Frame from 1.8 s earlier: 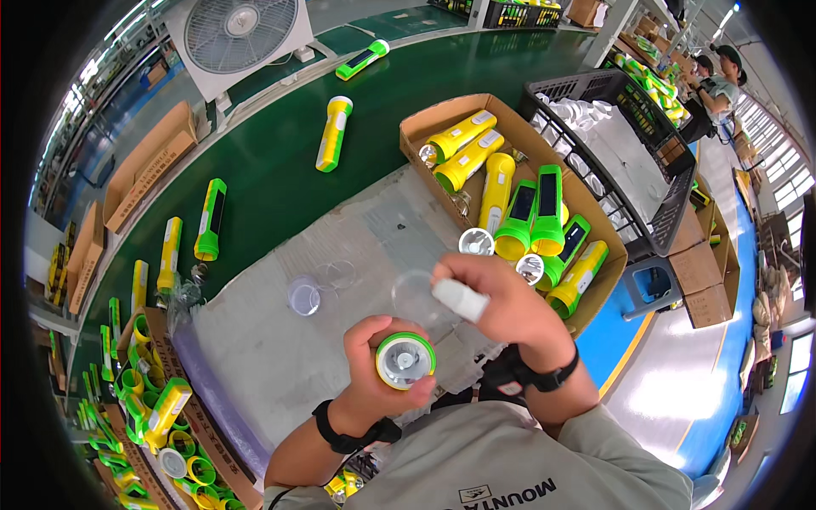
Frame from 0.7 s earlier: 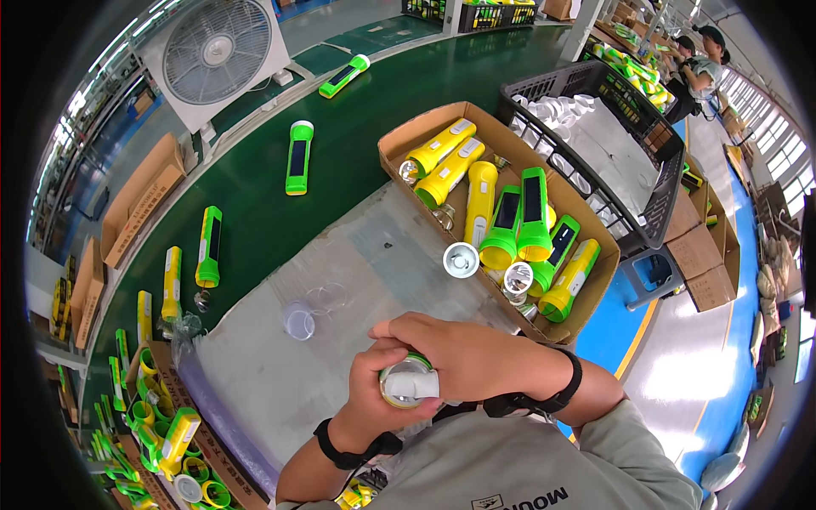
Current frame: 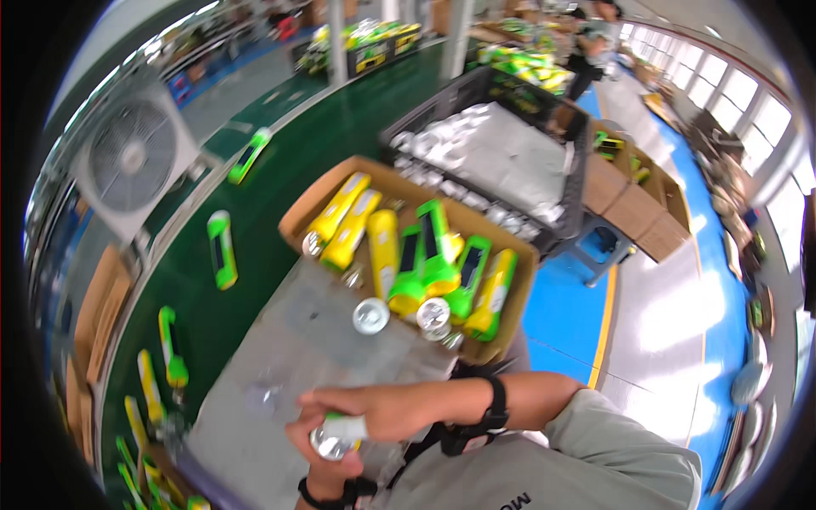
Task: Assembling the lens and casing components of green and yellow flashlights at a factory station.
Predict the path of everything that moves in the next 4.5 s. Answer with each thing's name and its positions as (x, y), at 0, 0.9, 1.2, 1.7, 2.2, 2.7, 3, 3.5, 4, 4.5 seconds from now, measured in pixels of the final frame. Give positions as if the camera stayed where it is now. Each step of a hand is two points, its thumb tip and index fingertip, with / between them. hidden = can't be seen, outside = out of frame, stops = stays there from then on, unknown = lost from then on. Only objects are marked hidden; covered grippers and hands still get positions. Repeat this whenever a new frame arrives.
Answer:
green and yellow flashlight: (337, 436) (337, 410) (326, 418) (323, 414) (333, 406) (351, 400) (359, 387) (379, 396) (394, 440) (377, 402)
clear round lens: (331, 441) (305, 430) (296, 425) (304, 415) (331, 405) (363, 391) (373, 378) hidden hidden hidden
white plastic bezel ring: hidden hidden (502, 200) (388, 377) (387, 386) (335, 413) (359, 385) (362, 409) (395, 440) (368, 412)
left hand: (362, 465)/(315, 414) (327, 410)/(306, 404) (318, 437)/(291, 401) (324, 433)/(289, 386) (369, 419)/(311, 380) (384, 412)/(338, 365) (389, 408)/(352, 364) (405, 415)/(373, 377) (424, 476)/(406, 416) (415, 426)/(370, 387)
right hand: (334, 437)/(302, 400) (543, 202)/(539, 207) (510, 209)/(502, 201) (399, 395)/(382, 374) (431, 388)/(374, 361) (389, 399)/(313, 401) (410, 396)/(361, 364) (375, 393)/(337, 407) (397, 417)/(359, 437) (377, 419)/(343, 398)

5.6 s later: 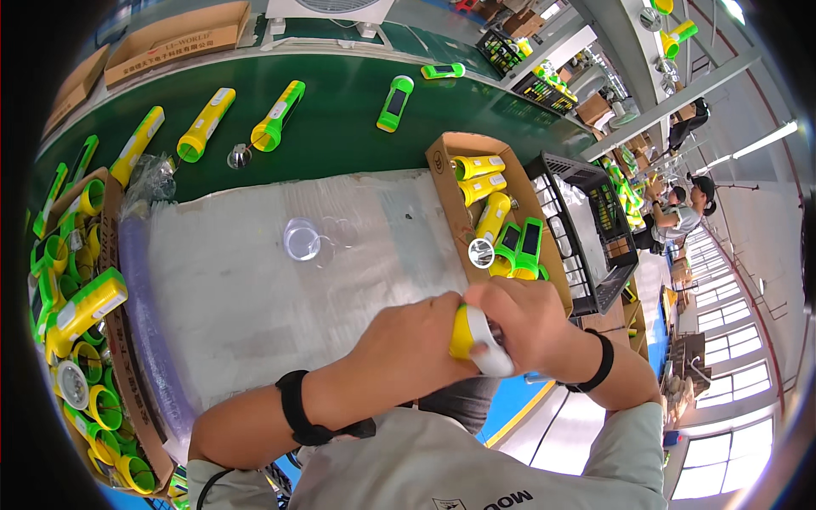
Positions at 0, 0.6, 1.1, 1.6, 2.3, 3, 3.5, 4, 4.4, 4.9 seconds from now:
green and yellow flashlight: (462, 331) (458, 315) (462, 332) (455, 366) (465, 347) (455, 315) (462, 300) (450, 415) (451, 399) (432, 296)
white plastic bezel ring: (479, 329) (494, 307) (495, 332) (499, 331) (508, 329) (485, 311) (497, 292) (499, 424) (498, 395) (467, 282)
left hand: (490, 382)/(472, 335) (449, 339)/(443, 302) (459, 338)/(452, 295) (478, 401)/(492, 358) (469, 360)/(465, 328) (456, 339)/(449, 290) (453, 326)/(445, 279) (456, 445)/(478, 405) (462, 444)/(479, 396) (417, 316)/(425, 272)
right hand: (462, 345)/(469, 301) (475, 322)/(484, 280) (480, 322)/(467, 277) (490, 376)/(476, 364) (493, 323)/(472, 306) (472, 303)/(477, 276) (477, 290)/(497, 252) (493, 439)/(489, 419) (495, 414)/(490, 386) (449, 291)/(466, 268)

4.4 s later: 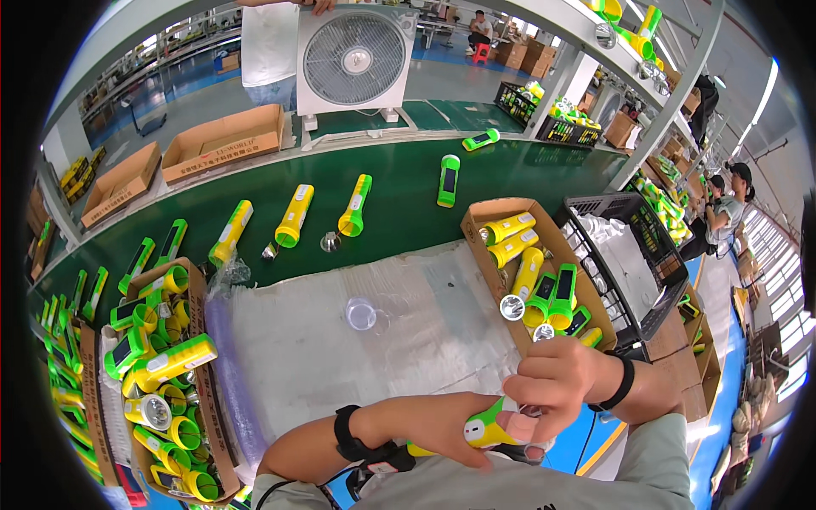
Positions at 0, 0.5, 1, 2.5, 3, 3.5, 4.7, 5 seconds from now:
green and yellow flashlight: (482, 428) (464, 349) (473, 425) (481, 377) (485, 321) (421, 210) (457, 203) (457, 203)
white plastic bezel ring: (510, 418) (494, 328) (510, 404) (558, 331) (586, 284) (465, 183) stops
green and yellow flashlight: (356, 205) (356, 205) (356, 205) (356, 205) (356, 205) (356, 205) (352, 387) (355, 381)
left hand: (490, 465)/(509, 427) (457, 365)/(457, 328) (486, 449)/(508, 420) (471, 413)/(474, 376) (467, 346)/(471, 303) (426, 211)/(409, 194) (419, 399)/(431, 372) (453, 403)/(436, 351)
right hand: (511, 436)/(500, 411) (470, 340)/(486, 321) (506, 420)/(484, 380) (530, 377)/(518, 332) (555, 338)/(579, 280) (620, 384)/(624, 359) (420, 397)/(398, 368) (413, 401)/(390, 371)

